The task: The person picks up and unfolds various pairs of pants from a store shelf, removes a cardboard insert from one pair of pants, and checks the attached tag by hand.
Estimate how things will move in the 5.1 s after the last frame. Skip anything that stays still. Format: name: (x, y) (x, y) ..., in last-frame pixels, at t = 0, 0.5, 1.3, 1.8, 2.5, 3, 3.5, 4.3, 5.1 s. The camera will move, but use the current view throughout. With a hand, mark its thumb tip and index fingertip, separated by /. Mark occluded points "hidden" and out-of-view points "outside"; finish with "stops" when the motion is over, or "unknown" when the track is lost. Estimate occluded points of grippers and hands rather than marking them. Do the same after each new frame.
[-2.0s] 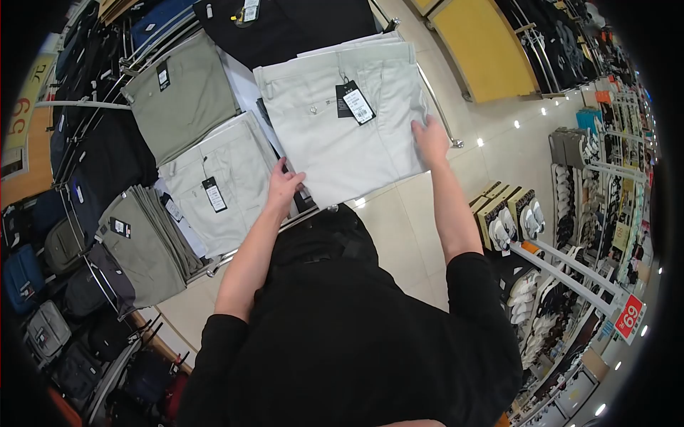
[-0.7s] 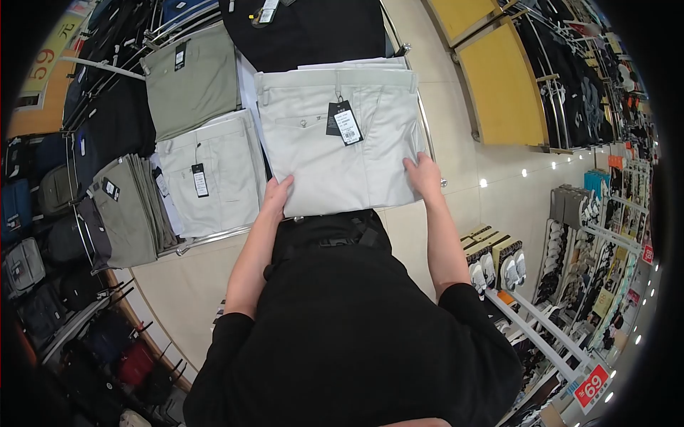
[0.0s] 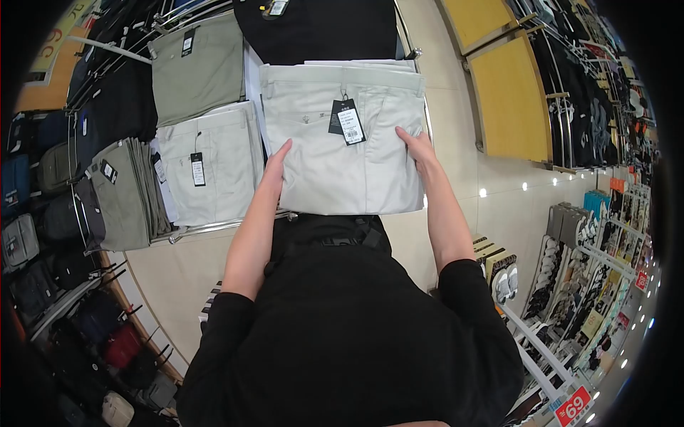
light grey trousers: (344, 141) (347, 140) (345, 146) (344, 146) (343, 145) (343, 147) (343, 144) (268, 125) (199, 166)
black hang tag with white label: (349, 123) (348, 125) (347, 123) (347, 121) (313, 135) (325, 125) (322, 122) (211, 122) (183, 153)
left hand: (293, 146)/(301, 147) (307, 144)/(294, 146) (301, 150)/(306, 150) (304, 149)/(298, 144) (274, 116)/(245, 112) (278, 97)/(271, 95) (273, 105)/(266, 99) (216, 160)/(220, 139) (172, 181)/(176, 176)
right hand: (398, 130)/(402, 129) (400, 133)/(403, 129) (403, 126)/(408, 122) (402, 121)/(404, 117) (399, 150)/(386, 124) (407, 127)/(405, 124) (393, 116)/(395, 115) (314, 96)/(322, 76) (227, 136)/(239, 133)

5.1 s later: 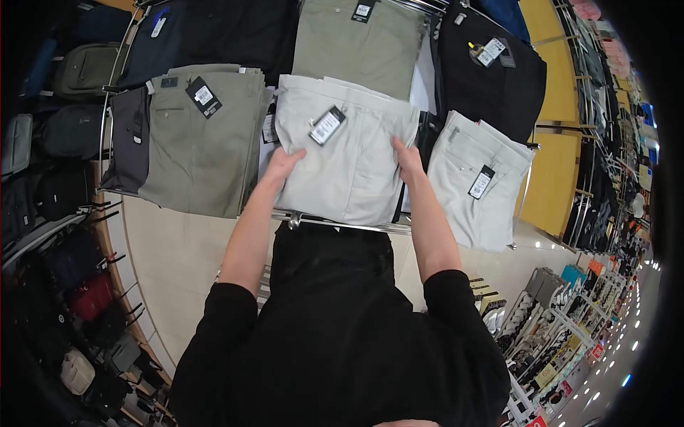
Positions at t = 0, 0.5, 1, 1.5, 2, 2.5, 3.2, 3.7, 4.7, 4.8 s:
light grey trousers: (344, 149) (342, 153) (342, 153) (339, 152) (340, 153) (340, 150) (340, 147) (351, 144) (329, 157) (332, 161)
black hang tag with white label: (327, 126) (325, 132) (325, 131) (327, 130) (328, 128) (330, 126) (330, 127) (338, 125) (362, 153) (372, 167)
left hand: (305, 151)/(302, 146) (306, 170)/(302, 164) (303, 170)/(296, 167) (303, 179)/(293, 176) (291, 132)/(281, 124) (300, 109)/(295, 103) (295, 92)/(292, 89) (292, 99)/(294, 97) (296, 140)/(303, 132) (294, 146)/(302, 137)
right hand: (394, 138)/(394, 137) (389, 144)/(393, 146) (388, 166)/(399, 168) (385, 179)/(396, 178) (389, 180)/(399, 176) (391, 162)/(404, 156) (400, 117)/(411, 115) (414, 115)/(411, 117) (363, 158)/(357, 141) (373, 172)/(366, 149)

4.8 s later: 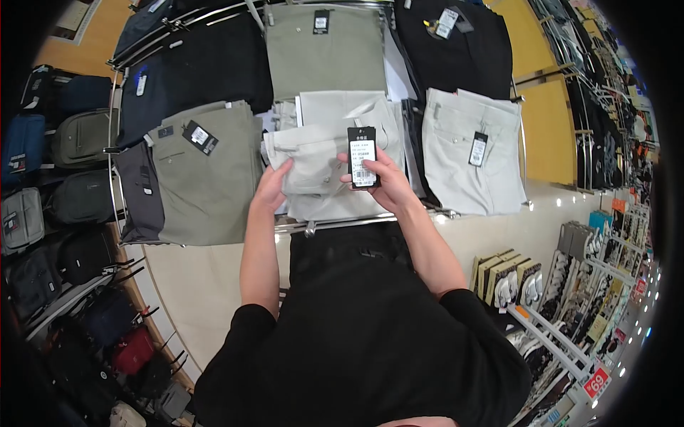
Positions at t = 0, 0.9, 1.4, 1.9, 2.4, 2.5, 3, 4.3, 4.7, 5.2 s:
light grey trousers: (329, 165) (330, 178) (336, 177) (335, 176) (337, 178) (337, 177) (340, 177) (342, 176) (345, 180) (353, 178)
black hang tag with white label: (363, 158) (383, 206) (395, 205) (396, 206) (394, 206) (394, 205) (392, 204) (366, 186) (374, 166) hidden
left hand: (291, 160)/(296, 151) (285, 181)/(287, 166) (290, 177)/(294, 161) (291, 176)/(294, 159) (294, 177)/(297, 162) (294, 177)/(297, 162) (294, 178)/(297, 162) (299, 184)/(301, 166) (299, 179)/(301, 164) (343, 188)/(342, 178)
right hand: (365, 162)/(353, 144) (404, 190)/(370, 188) (419, 188)/(378, 187) (418, 191)/(383, 188) (419, 189)/(378, 187) (419, 188)/(379, 186) (402, 197)/(380, 189) (387, 190)/(379, 189) (404, 172)/(396, 159) (364, 171)/(362, 149)

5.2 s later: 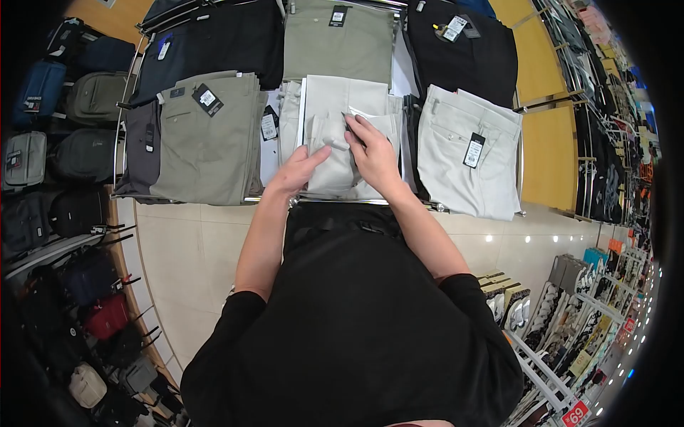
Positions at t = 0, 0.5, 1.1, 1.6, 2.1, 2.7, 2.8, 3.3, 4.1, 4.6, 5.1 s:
light grey trousers: (340, 144) (338, 150) (336, 150) (325, 155) (323, 152) (344, 150) (345, 149) (340, 148) (341, 144) (342, 147) (341, 150)
black hang tag with white label: hidden hidden (363, 177) (330, 171) (317, 157) hidden hidden hidden hidden hidden hidden
left hand: (329, 151)/(330, 147) (312, 162)/(317, 149) (290, 159)/(300, 154) (263, 176)/(273, 171) (265, 174)/(271, 169) (300, 165)/(295, 169) (312, 157)/(306, 154) (356, 190)/(351, 186) (357, 163)/(345, 163) (341, 174)/(333, 175) (321, 167)/(306, 160)
right hand: (350, 136)/(351, 117) (350, 165)/(348, 144) (375, 141)/(393, 125) (358, 117)/(352, 122) (335, 130)/(340, 123) (390, 192)/(391, 187) (387, 187)/(390, 180) (390, 150)/(380, 141) (370, 141)/(370, 146) (365, 161)/(381, 155) (363, 166)/(378, 171)

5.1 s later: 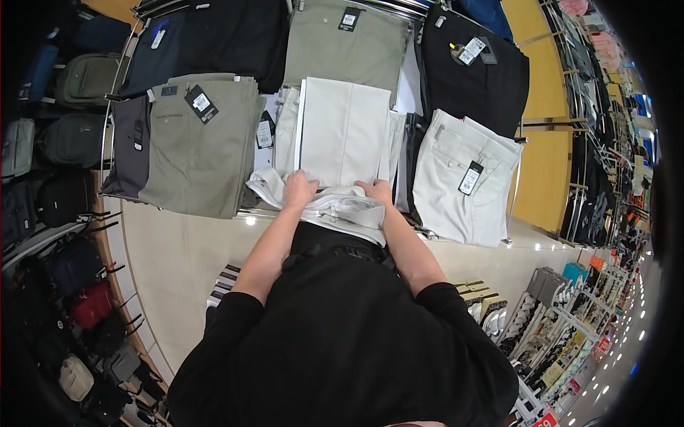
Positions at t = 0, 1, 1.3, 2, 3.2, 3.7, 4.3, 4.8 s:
light grey trousers: (338, 165) (336, 170) (334, 168) (335, 166) (346, 145) (341, 103) (342, 107) (349, 74)
glossy black and blue cardboard insert: hidden hidden hidden hidden (315, 164) (350, 158) (345, 148) (346, 129)
left hand: (316, 183)/(301, 173) (303, 177)/(303, 175) (303, 174)/(301, 175) (301, 169)/(301, 175) (317, 123)/(323, 123) (322, 152)/(320, 144) (324, 137)/(322, 127) (322, 117)/(316, 110)
right hand: (359, 185)/(373, 189) (354, 181)/(363, 184) (348, 184)/(357, 184) (366, 183)/(377, 183) (371, 152)/(364, 145) (387, 6)/(371, 5) (373, 23)/(373, 25) (381, 111)/(373, 114)

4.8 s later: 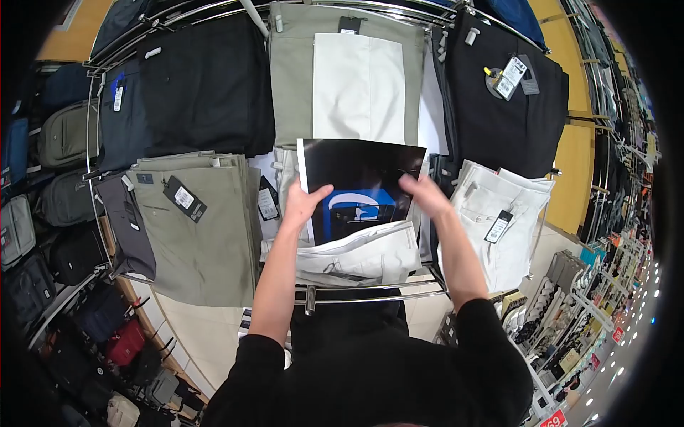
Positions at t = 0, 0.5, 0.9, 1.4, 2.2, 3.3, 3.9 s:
light grey trousers: (358, 123) (350, 243) (370, 173) (356, 184) (356, 201) (356, 182) (356, 182)
glossy black and blue cardboard insert: (361, 190) (388, 113) (267, 202) (203, 215) stops
left hand: (331, 191)/(322, 176) (322, 217)/(318, 206) (316, 217)/(309, 205) (321, 212)/(312, 204) (328, 247)/(311, 235) (352, 211)/(344, 187) (352, 211)/(345, 187)
right hand: (403, 175)/(392, 173) (427, 140)/(423, 127) (302, 199)/(301, 202) (230, 212)/(240, 183) (395, 268)/(392, 265) (346, 146)/(341, 118) (311, 116)/(309, 90)

